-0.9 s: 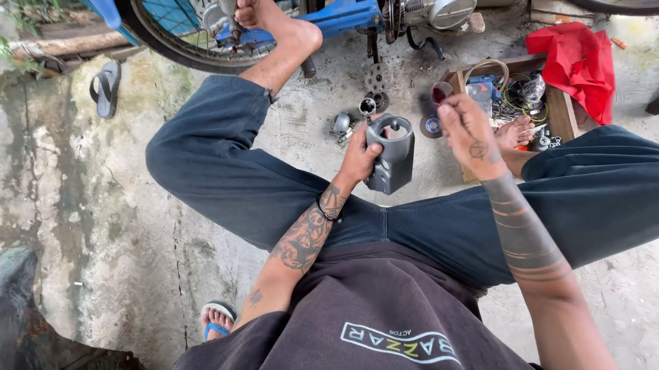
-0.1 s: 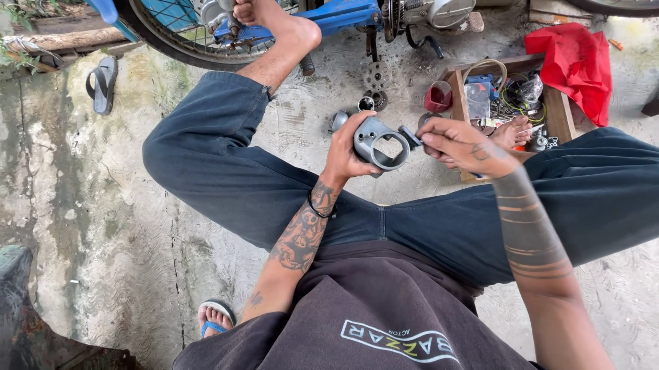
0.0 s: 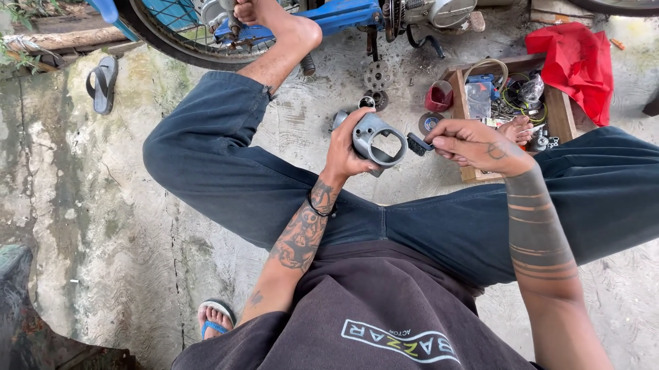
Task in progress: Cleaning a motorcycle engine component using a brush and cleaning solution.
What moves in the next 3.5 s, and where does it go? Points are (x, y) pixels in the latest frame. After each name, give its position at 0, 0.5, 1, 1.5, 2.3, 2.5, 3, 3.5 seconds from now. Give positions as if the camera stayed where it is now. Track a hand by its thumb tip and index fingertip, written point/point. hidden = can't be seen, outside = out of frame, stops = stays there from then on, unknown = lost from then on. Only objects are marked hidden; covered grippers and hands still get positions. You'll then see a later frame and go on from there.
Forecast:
gray metal engine housing: (379, 142) (382, 141) (389, 146) (394, 151) (399, 163) (399, 167) (398, 159) (399, 170)
small blue-handled brush: (424, 146) (425, 129) (463, 114) (427, 134) (428, 129) (426, 136) stops
left hand: (381, 175)/(375, 111) (382, 167)/(376, 109) (393, 175)/(382, 116) (397, 175)/(389, 121) (396, 198)/(393, 133) (396, 198)/(393, 133) (399, 187)/(395, 130) (397, 187)/(401, 140)
right hand: (437, 137)/(426, 145) (433, 126)/(424, 124) (438, 120)/(445, 116) (410, 133)/(416, 131) (413, 134)/(420, 133) (412, 126)/(415, 132) (409, 139)/(417, 133) (409, 143)/(419, 135)

